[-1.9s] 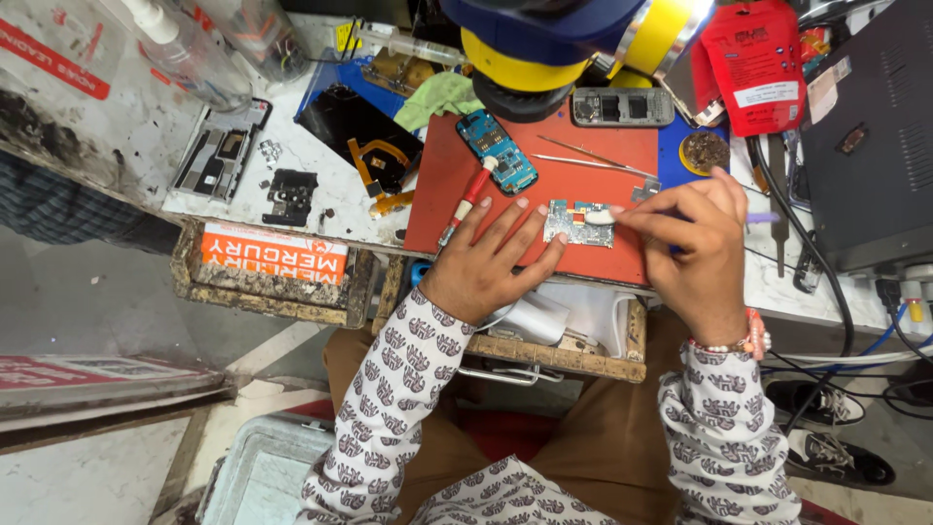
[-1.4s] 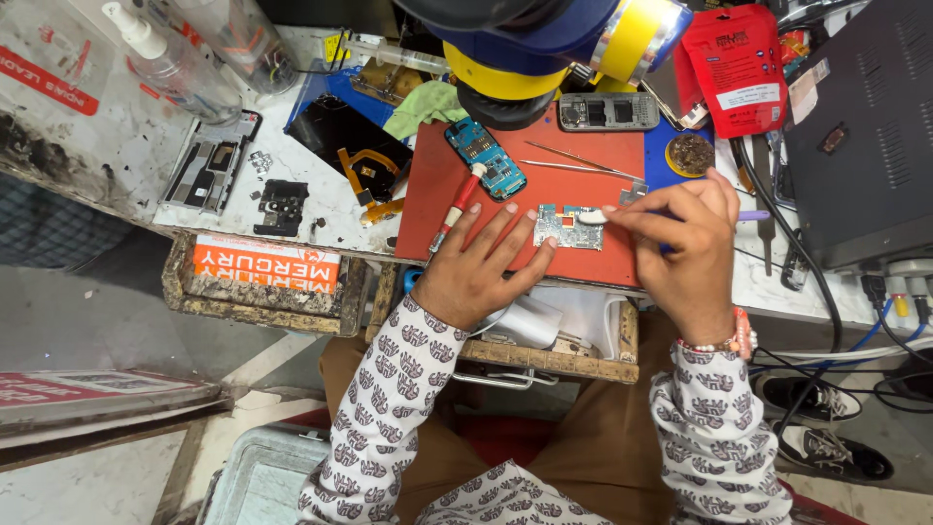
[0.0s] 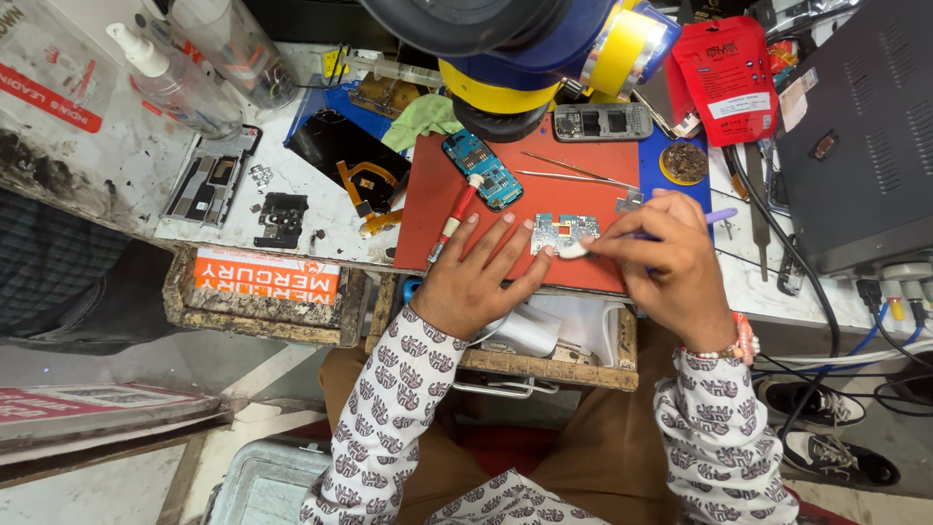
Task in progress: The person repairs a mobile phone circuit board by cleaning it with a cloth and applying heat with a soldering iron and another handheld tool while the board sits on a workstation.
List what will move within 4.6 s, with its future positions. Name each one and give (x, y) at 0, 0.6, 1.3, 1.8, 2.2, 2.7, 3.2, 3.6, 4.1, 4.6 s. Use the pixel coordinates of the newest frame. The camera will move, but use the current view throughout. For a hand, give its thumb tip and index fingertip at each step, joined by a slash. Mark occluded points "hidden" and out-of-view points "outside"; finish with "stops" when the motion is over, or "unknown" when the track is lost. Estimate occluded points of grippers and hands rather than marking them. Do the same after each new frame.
purple and white toothbrush: (646, 235) (662, 225) (656, 225) (646, 225) (650, 225) (657, 223) (653, 225) (656, 221) (640, 230) (638, 229)
right hand: (617, 248)/(591, 240) (626, 241)/(600, 233) (624, 234)/(597, 231) (624, 235)/(593, 235) (626, 236)/(594, 235) (624, 231)/(594, 231) (623, 235)/(595, 236) (622, 236)/(592, 232) (621, 250)/(587, 233) (606, 245)/(581, 221)

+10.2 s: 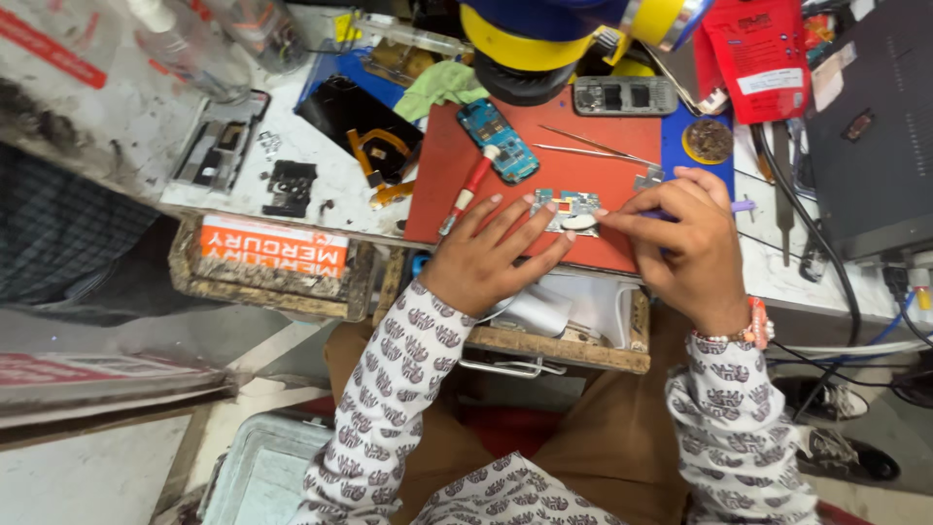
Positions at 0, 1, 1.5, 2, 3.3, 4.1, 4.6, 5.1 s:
left hand: (532, 263)/(566, 242) (528, 247)/(562, 225) (529, 248)/(571, 229) (529, 249)/(572, 221) (524, 241)/(584, 222) (511, 239)/(555, 220) (512, 251)/(553, 233) (508, 262)/(537, 242)
right hand: (636, 234)/(605, 223) (615, 221)/(593, 207) (616, 235)/(592, 223) (615, 224)/(600, 215) (649, 216)/(624, 212) (622, 220)/(609, 216) (620, 229)/(600, 220) (612, 231)/(590, 213)

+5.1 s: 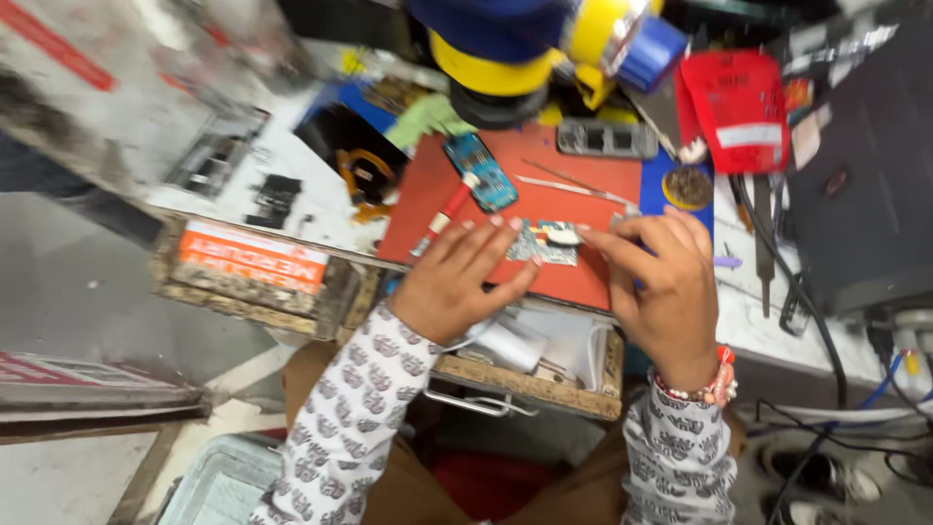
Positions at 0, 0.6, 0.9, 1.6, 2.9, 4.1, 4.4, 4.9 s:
purple and white toothbrush: (640, 249) (673, 242) (669, 251) (656, 253) (661, 266) (667, 255) stops
right hand: (609, 260)/(587, 239) (626, 247)/(598, 233) (627, 257)/(603, 238) (618, 266)/(591, 244) (629, 270)/(603, 249) (623, 262)/(593, 251) stops

